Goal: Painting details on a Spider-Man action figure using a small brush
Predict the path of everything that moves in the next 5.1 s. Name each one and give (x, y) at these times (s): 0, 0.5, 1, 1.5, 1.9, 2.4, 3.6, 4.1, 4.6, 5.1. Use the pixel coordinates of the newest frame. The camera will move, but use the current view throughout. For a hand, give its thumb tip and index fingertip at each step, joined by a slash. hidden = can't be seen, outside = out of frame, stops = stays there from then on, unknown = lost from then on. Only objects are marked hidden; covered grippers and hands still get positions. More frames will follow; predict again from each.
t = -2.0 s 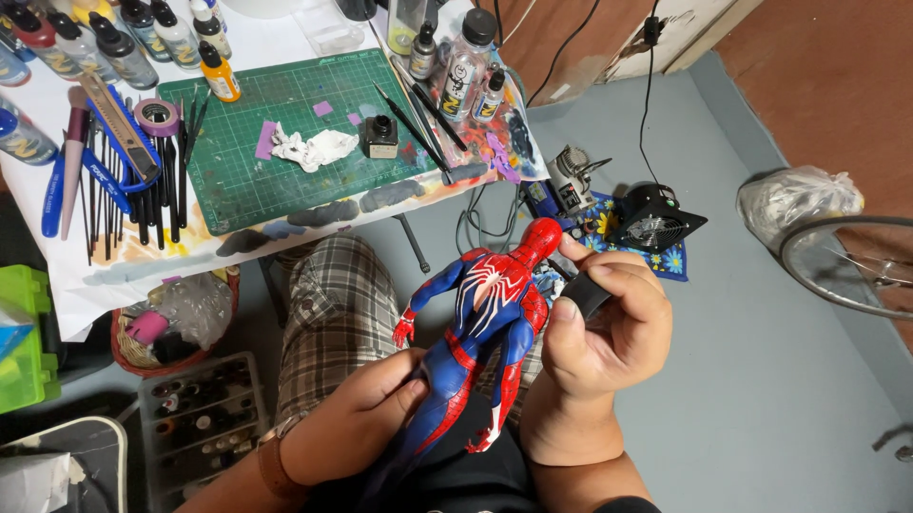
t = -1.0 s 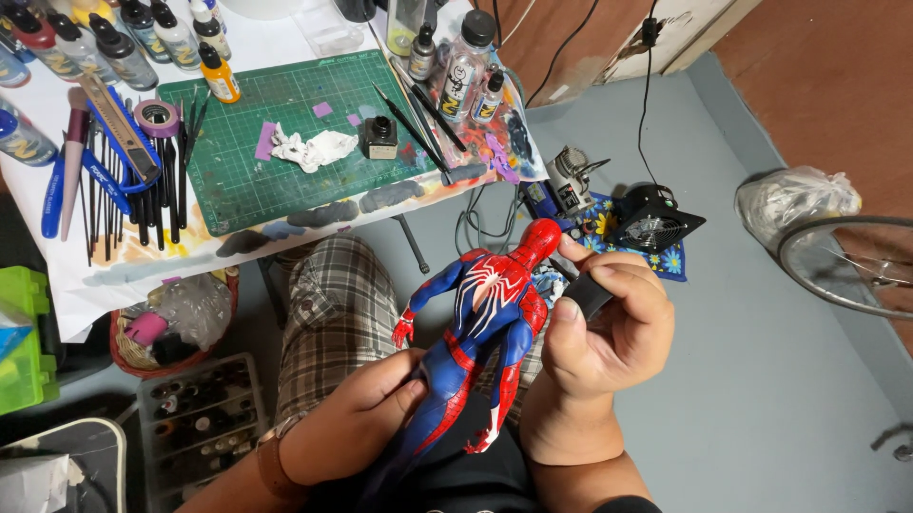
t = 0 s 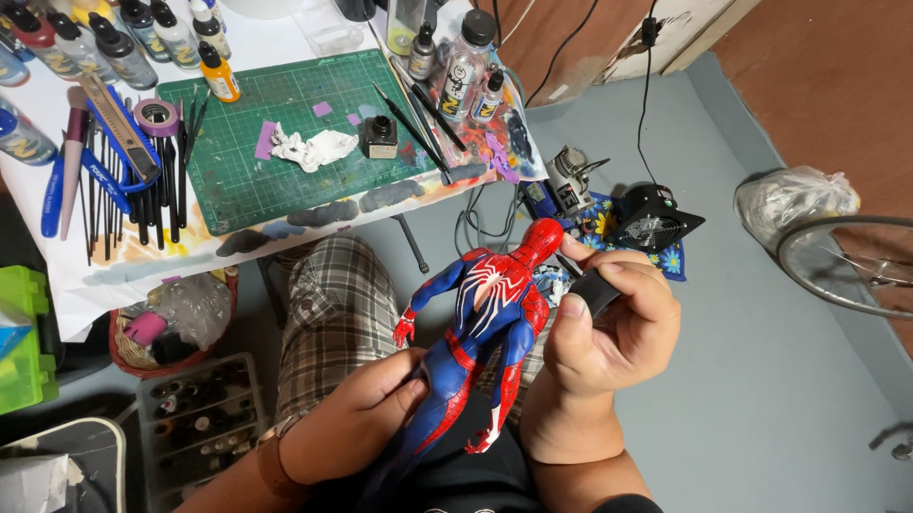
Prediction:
black bottle cap with brush: (592, 291) (597, 291) (599, 291) (583, 305) (582, 309) stops
right hand: (573, 297)/(609, 277) (577, 298)/(613, 278) (580, 297)/(615, 277) (559, 311)/(601, 288) (559, 313)/(600, 291) (553, 307)/(594, 285) (552, 311)/(591, 291) (547, 314)/(587, 292) (550, 312)/(592, 292) (552, 313)/(596, 292)

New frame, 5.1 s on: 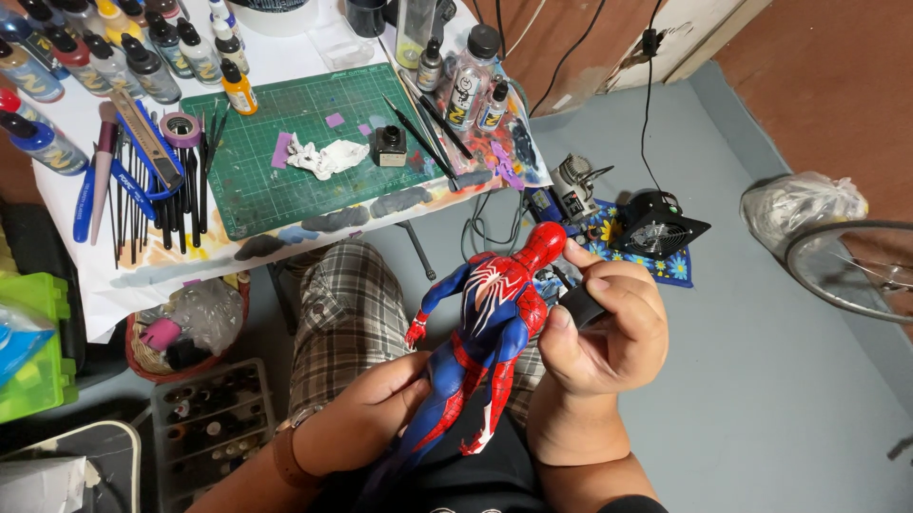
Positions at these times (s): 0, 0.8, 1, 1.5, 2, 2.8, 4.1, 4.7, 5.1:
black bottle cap with brush: (579, 306) (585, 299) (579, 295) (575, 298) (575, 297) (578, 302) (587, 286) stops
left hand: (436, 379)/(464, 371) (428, 373)/(456, 409) (430, 371)/(456, 408) (428, 378)/(448, 391) (426, 377)/(445, 394) (425, 378)/(444, 401) (428, 378)/(449, 387) (436, 378)/(462, 389) (437, 381)/(463, 384)
right hand: (556, 308)/(598, 289) (563, 304)/(602, 282) (557, 301)/(595, 278) (550, 299)/(590, 279) (551, 299)/(590, 281) (557, 306)/(598, 287) (566, 290)/(602, 272) stops

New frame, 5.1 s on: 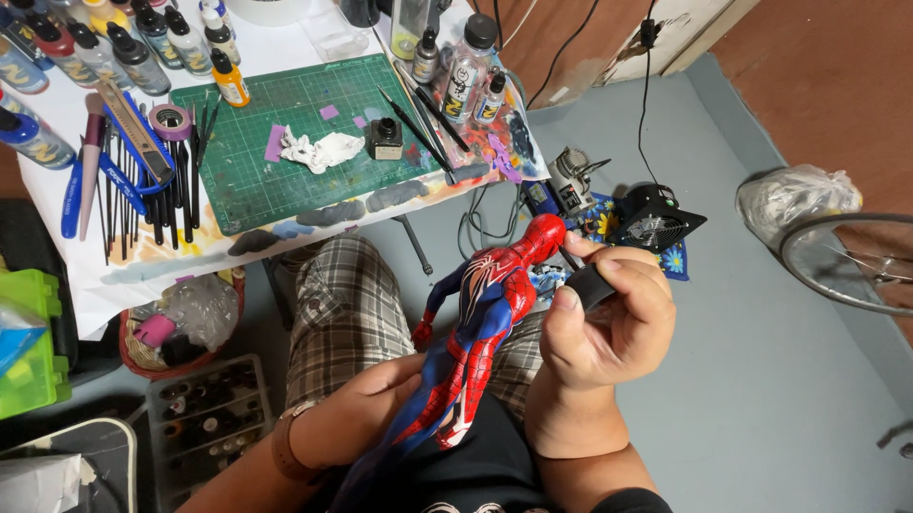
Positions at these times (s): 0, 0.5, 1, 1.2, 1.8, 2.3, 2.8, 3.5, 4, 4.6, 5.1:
black bottle cap with brush: (589, 285) (587, 289) (583, 294) (580, 295) (582, 299) (580, 296) (578, 302) (573, 300) (568, 302) (563, 306) (569, 309)
left hand: (434, 378)/(461, 380) (436, 376)/(461, 385) (435, 376)/(461, 386) (437, 377)/(462, 385) (429, 376)/(451, 393) (427, 369)/(452, 406) (423, 377)/(447, 392) (425, 374)/(444, 396) (424, 374)/(440, 400) (425, 375)/(440, 398) (425, 375)/(438, 407)
right hand: (567, 289)/(608, 269) (566, 293)/(605, 274) (561, 296)/(601, 279) (559, 298)/(599, 282) (558, 304)/(601, 286) (556, 299)/(599, 282) (557, 306)/(599, 286) (550, 303)/(593, 282) (547, 303)/(586, 285) (542, 308)/(580, 290) (546, 312)/(586, 291)

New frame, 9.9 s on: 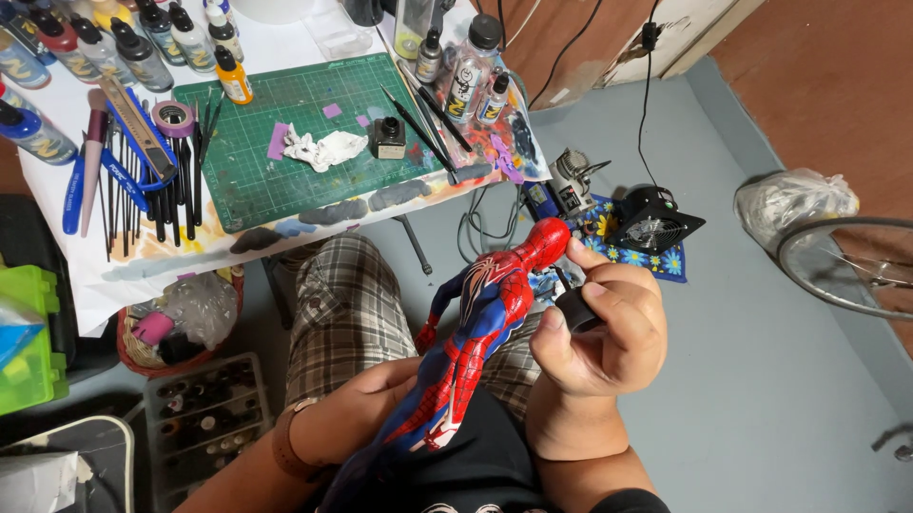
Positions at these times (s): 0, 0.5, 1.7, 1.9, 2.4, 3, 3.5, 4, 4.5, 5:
Spider-Man action figure: (461, 346) (410, 333) (389, 304) (394, 312) (360, 347) (328, 349) (317, 342) (311, 306) (317, 274) (327, 273)
black bottle cap with brush: (575, 309) (614, 315) (605, 308) (605, 308) (618, 313) (610, 308) (600, 308) (453, 160) (395, 115) (403, 110)
left hand: (431, 375)/(446, 413) (375, 388)/(438, 386) (378, 379)/(419, 318) (371, 387)/(421, 337) (336, 435)/(406, 353) (356, 437)/(369, 361) (364, 413)/(371, 384) (353, 355)/(344, 332) (353, 320)/(344, 293) (362, 323)/(355, 291)
right hand: (552, 308)/(592, 294) (593, 324)/(633, 300) (596, 311)/(614, 297) (597, 309)/(615, 300) (612, 316)/(627, 309) (605, 311)/(619, 302) (593, 314)/(608, 302) (446, 167)/(453, 141) (387, 125)/(386, 100) (393, 124)/(394, 99)

